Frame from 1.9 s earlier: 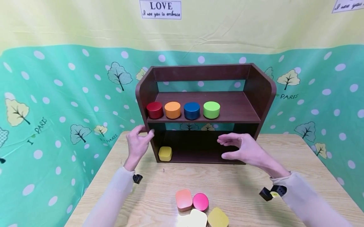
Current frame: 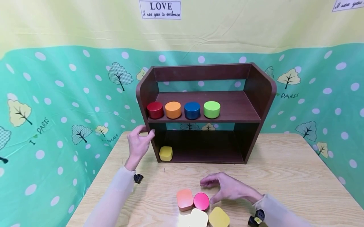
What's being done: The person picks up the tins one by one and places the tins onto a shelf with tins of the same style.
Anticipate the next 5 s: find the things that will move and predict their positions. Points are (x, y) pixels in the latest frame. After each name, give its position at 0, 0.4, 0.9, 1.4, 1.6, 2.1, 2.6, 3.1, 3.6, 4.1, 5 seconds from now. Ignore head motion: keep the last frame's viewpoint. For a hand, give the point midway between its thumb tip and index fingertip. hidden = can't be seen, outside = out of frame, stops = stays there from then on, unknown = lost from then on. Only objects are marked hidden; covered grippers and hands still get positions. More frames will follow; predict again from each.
red round tin: (201, 202) (201, 202) (201, 202) (201, 202) (201, 202) (202, 200) (205, 193) (211, 180) (215, 170) (220, 161) (227, 144)
right hand: (203, 194) (202, 200) (201, 204) (200, 207) (200, 207) (201, 205) (203, 197) (209, 182) (213, 172) (218, 162) (226, 143)

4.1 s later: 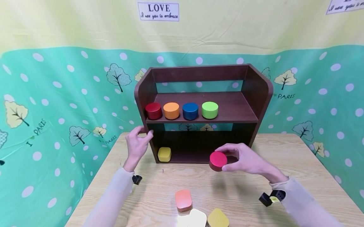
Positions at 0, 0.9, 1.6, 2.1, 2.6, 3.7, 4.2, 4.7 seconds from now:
red round tin: (218, 161) (225, 144) (231, 131) (232, 123) (232, 117) (232, 112) stops
right hand: (216, 162) (224, 143) (230, 128) (231, 121) (231, 115) (232, 110) stops

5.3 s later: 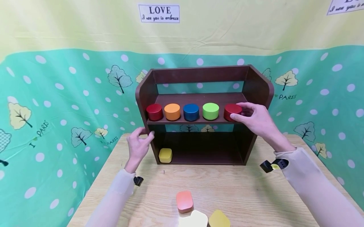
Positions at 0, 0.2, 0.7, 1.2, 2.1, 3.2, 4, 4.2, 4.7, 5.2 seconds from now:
right hand: (233, 110) (233, 110) (236, 111) (238, 115) (237, 136) (220, 178) (217, 209) (217, 215) (217, 223) (216, 226)

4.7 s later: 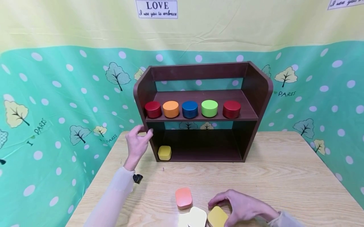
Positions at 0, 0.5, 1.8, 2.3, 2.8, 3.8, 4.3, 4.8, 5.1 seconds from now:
yellow square tin: (217, 217) (218, 217) (216, 204) (211, 194) (207, 183) (195, 163) (190, 158) (185, 155) (183, 154)
right hand: (215, 220) (215, 224) (215, 209) (210, 197) (204, 185) (193, 165) (187, 160) (182, 156) (182, 155)

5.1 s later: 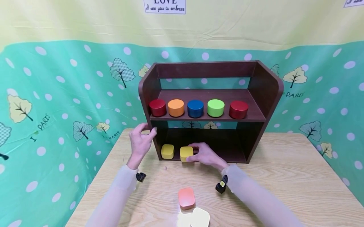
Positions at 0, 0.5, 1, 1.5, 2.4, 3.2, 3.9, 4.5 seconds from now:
right hand: (185, 155) (185, 154) (184, 155) (183, 154) (182, 153) (191, 159) (200, 176) (200, 194)

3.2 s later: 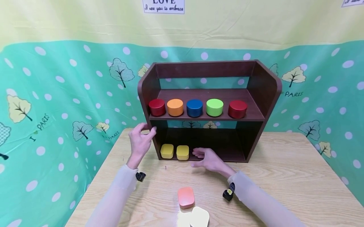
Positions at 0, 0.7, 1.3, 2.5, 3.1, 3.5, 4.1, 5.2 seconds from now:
shiny cream square tin: (200, 218) (200, 218) (200, 218) (200, 218) (200, 218) (200, 218) (200, 217) (206, 188)
right hand: (190, 159) (199, 175) (199, 193) (197, 219) (195, 222) (194, 222) (195, 222) (204, 192)

